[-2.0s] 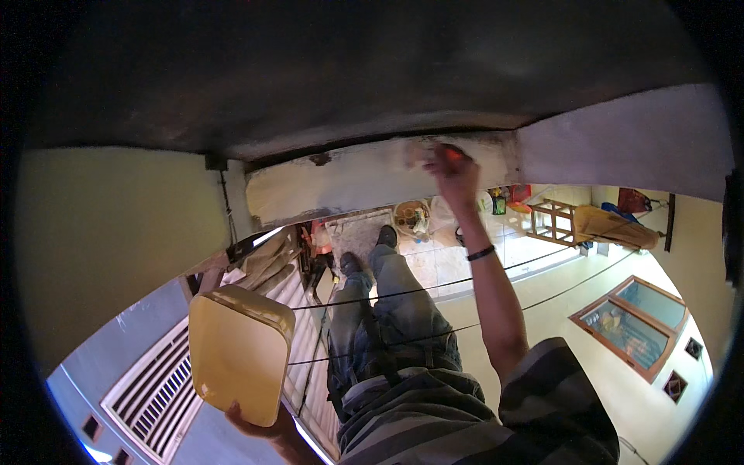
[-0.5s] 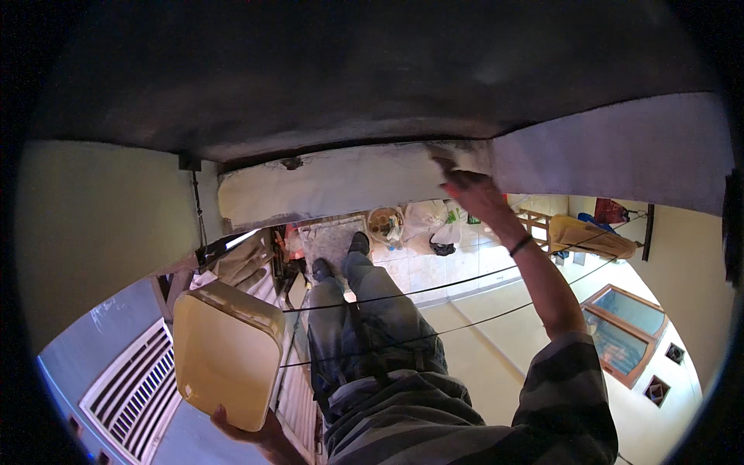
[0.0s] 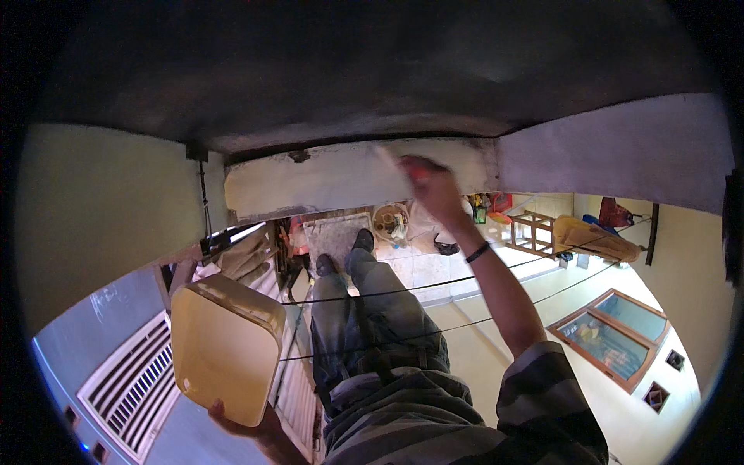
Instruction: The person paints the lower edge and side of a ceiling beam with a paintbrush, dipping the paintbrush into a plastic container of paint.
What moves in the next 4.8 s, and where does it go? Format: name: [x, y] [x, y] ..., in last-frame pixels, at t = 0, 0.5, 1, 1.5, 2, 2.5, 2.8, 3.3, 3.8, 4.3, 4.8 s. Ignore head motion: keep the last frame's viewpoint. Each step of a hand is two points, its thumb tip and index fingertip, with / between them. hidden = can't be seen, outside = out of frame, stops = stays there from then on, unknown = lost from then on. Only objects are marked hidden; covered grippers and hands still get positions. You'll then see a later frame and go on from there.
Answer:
yellow plastic paint container: [227, 349] [230, 363] [220, 373] [235, 378] [247, 383] [245, 385] [241, 382] [230, 381] [250, 379] [265, 394] [263, 397]
paintbrush with orange-tipped handle: [401, 164] [332, 196] [351, 190] [366, 185] [297, 183] [366, 188] [359, 192] [379, 201] [402, 200] [249, 201] [259, 191]
left hand: [215, 407]/[205, 380] [222, 412]/[215, 387] [219, 412]/[209, 399] [234, 425]/[230, 412] [248, 432]/[249, 414] [252, 424]/[252, 426] [255, 418]/[245, 427] [252, 408]/[234, 418] [255, 426]/[253, 415] [268, 435]/[269, 422] [269, 439]/[267, 426]
right hand: [406, 173]/[407, 165] [333, 204]/[335, 198] [348, 186]/[355, 181] [363, 179]/[366, 175] [303, 176]/[312, 176] [361, 184]/[368, 177] [366, 182]/[374, 180] [391, 195]/[394, 188] [402, 196]/[406, 191] [246, 189]/[259, 191] [256, 179]/[265, 182]

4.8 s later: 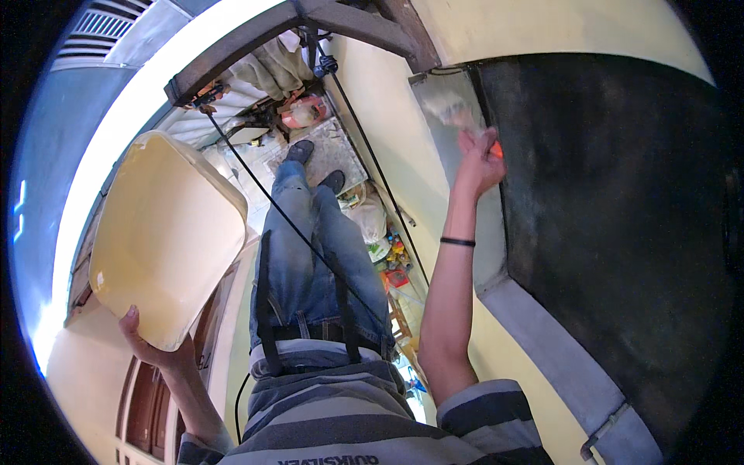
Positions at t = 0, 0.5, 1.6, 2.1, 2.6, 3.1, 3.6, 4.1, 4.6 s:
yellow plastic paint container: [167, 238] [158, 232] [144, 227] [145, 222] [154, 224] [152, 236] [141, 240] [137, 240] [150, 210]
paintbrush with orange-tipped handle: [464, 123] [468, 102] [480, 99] [463, 108] [463, 103] [439, 110] [481, 106] [478, 117] [501, 244]
left hand: [131, 311]/[133, 277] [159, 295]/[127, 295] [120, 329]/[112, 272] [116, 322]/[116, 253] [127, 327]/[112, 275] [129, 342]/[121, 277] [116, 342]/[113, 270] [133, 337]/[112, 289] [159, 299]/[116, 277]
right hand: [488, 128]/[474, 129] [481, 111]/[471, 114] [498, 107]/[486, 102] [486, 127]/[470, 120] [471, 113]/[466, 109] [445, 116]/[438, 115] [496, 121]/[477, 115] [494, 125]/[479, 124] [507, 246]/[503, 245]

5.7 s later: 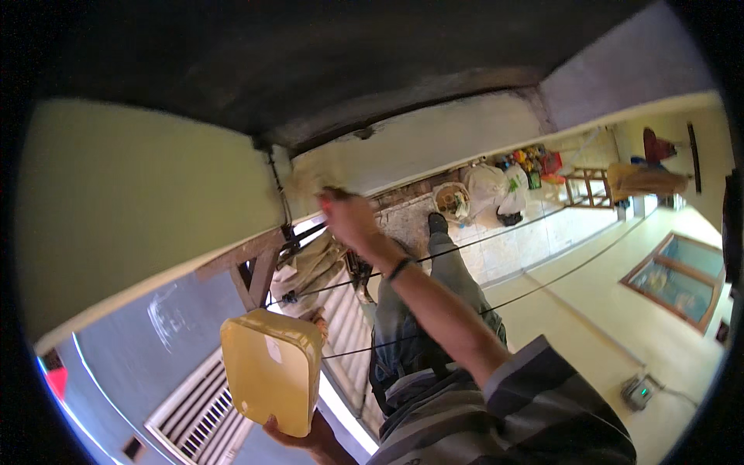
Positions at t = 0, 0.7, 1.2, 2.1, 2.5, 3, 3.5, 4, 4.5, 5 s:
yellow plastic paint container: [271, 371] [275, 316] [309, 298] [335, 321] [344, 331] [339, 347] [335, 344] [345, 339] [344, 345] [343, 351]
paintbrush with orange-tipped handle: [316, 189] [495, 153] [513, 114] [527, 113] [489, 120] [532, 102] [537, 139] [547, 142] [528, 129] [526, 96]
left hand: [275, 414]/[266, 397] [308, 356]/[260, 376] [336, 343]/[284, 360] [349, 383]/[309, 374] [358, 387]/[317, 380] [369, 386]/[331, 397] [335, 393]/[320, 386] [366, 384]/[329, 394] unknown
right hand: [321, 205]/[327, 200] [489, 163]/[490, 158] [506, 126]/[507, 128] [523, 121]/[526, 120] [482, 133]/[487, 129] [521, 108]/[526, 112] [527, 149]/[528, 140] [559, 143]/[559, 138] [537, 128]/[535, 124] [521, 95]/[523, 95]

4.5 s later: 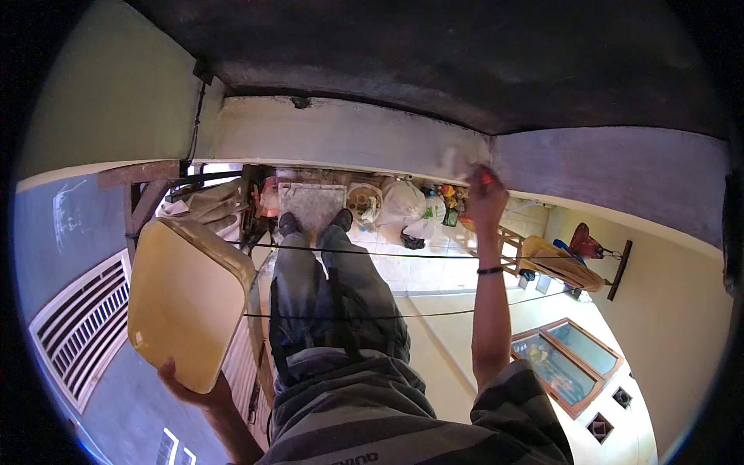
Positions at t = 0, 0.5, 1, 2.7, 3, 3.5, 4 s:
yellow plastic paint container: [195, 301] [195, 306] [194, 311] [185, 317] [184, 307] [189, 313] [181, 314]
paintbrush with orange-tipped handle: [467, 171] [483, 141] [482, 147] [410, 125] [349, 124] [490, 151] [309, 135]
right hand: [476, 174]/[476, 170] [478, 137]/[480, 139] [491, 150]/[488, 142] [401, 135]/[403, 125] [345, 144]/[346, 130] [481, 150]/[486, 150] [335, 129]/[333, 128]

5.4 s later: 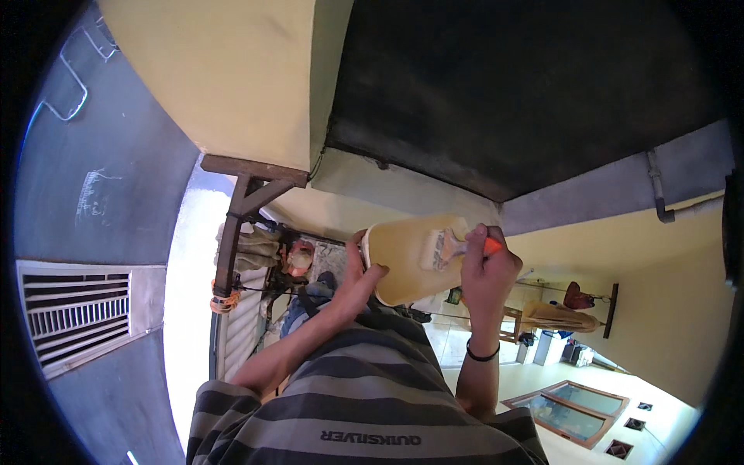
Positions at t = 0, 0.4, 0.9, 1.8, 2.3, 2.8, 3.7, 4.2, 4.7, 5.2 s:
yellow plastic paint container: [415, 259] [411, 253] [387, 234] [348, 243] [357, 243] [363, 236] [398, 223] [393, 218] [429, 201] [515, 195]
paintbrush with orange-tipped handle: [456, 248] [456, 251] [446, 244] [379, 230] [394, 232] [420, 238] [451, 241] [428, 227] [488, 213] [615, 203]
left hand: [385, 266]/[367, 233] [374, 266]/[361, 234] [355, 248]/[338, 218] [321, 269]/[292, 238] [325, 269]/[299, 229] [333, 259]/[309, 223] [366, 236]/[352, 208] [365, 231]/[347, 206] [409, 216]/[391, 193] [493, 201]/[476, 178]
right hand: [479, 230]/[475, 241] [483, 236]/[478, 246] [497, 241]/[475, 245] [411, 206]/[403, 220] [422, 212]/[417, 223] [457, 239]/[447, 239] [485, 255]/[479, 252] [451, 245]/[451, 234] [525, 218]/[512, 219] [628, 196]/[622, 203]

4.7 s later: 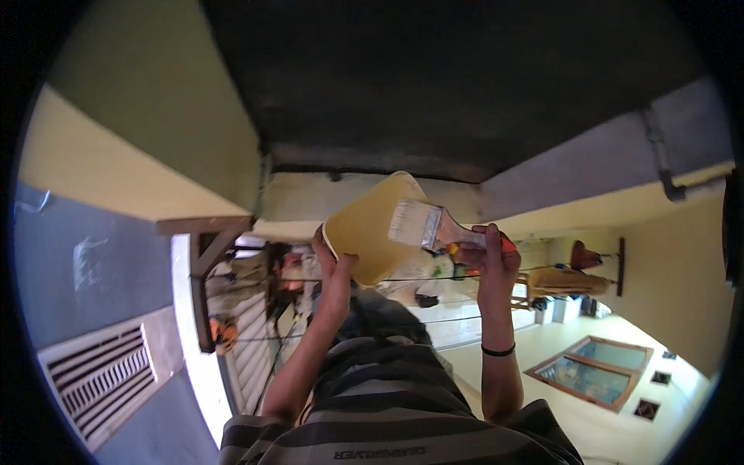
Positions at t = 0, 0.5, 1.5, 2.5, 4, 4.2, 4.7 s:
yellow plastic paint container: [374, 228] [481, 193] [336, 273] [309, 280] [318, 297] [313, 298] [303, 301]
paintbrush with orange-tipped handle: [445, 230] [609, 182] [516, 177] [558, 167] [559, 166] [554, 170] [536, 177]
left hand: [352, 254]/[331, 227] [454, 208]/[431, 181] [300, 302]/[291, 270] [260, 310]/[267, 289] [261, 319]/[273, 306] [258, 323]/[269, 307] [246, 332]/[260, 314]
right hand: [492, 231]/[477, 231] [623, 173]/[616, 179] [518, 176]/[525, 184] [562, 154]/[565, 165] [539, 185]/[542, 176] [531, 190]/[535, 183] [516, 199]/[519, 194]

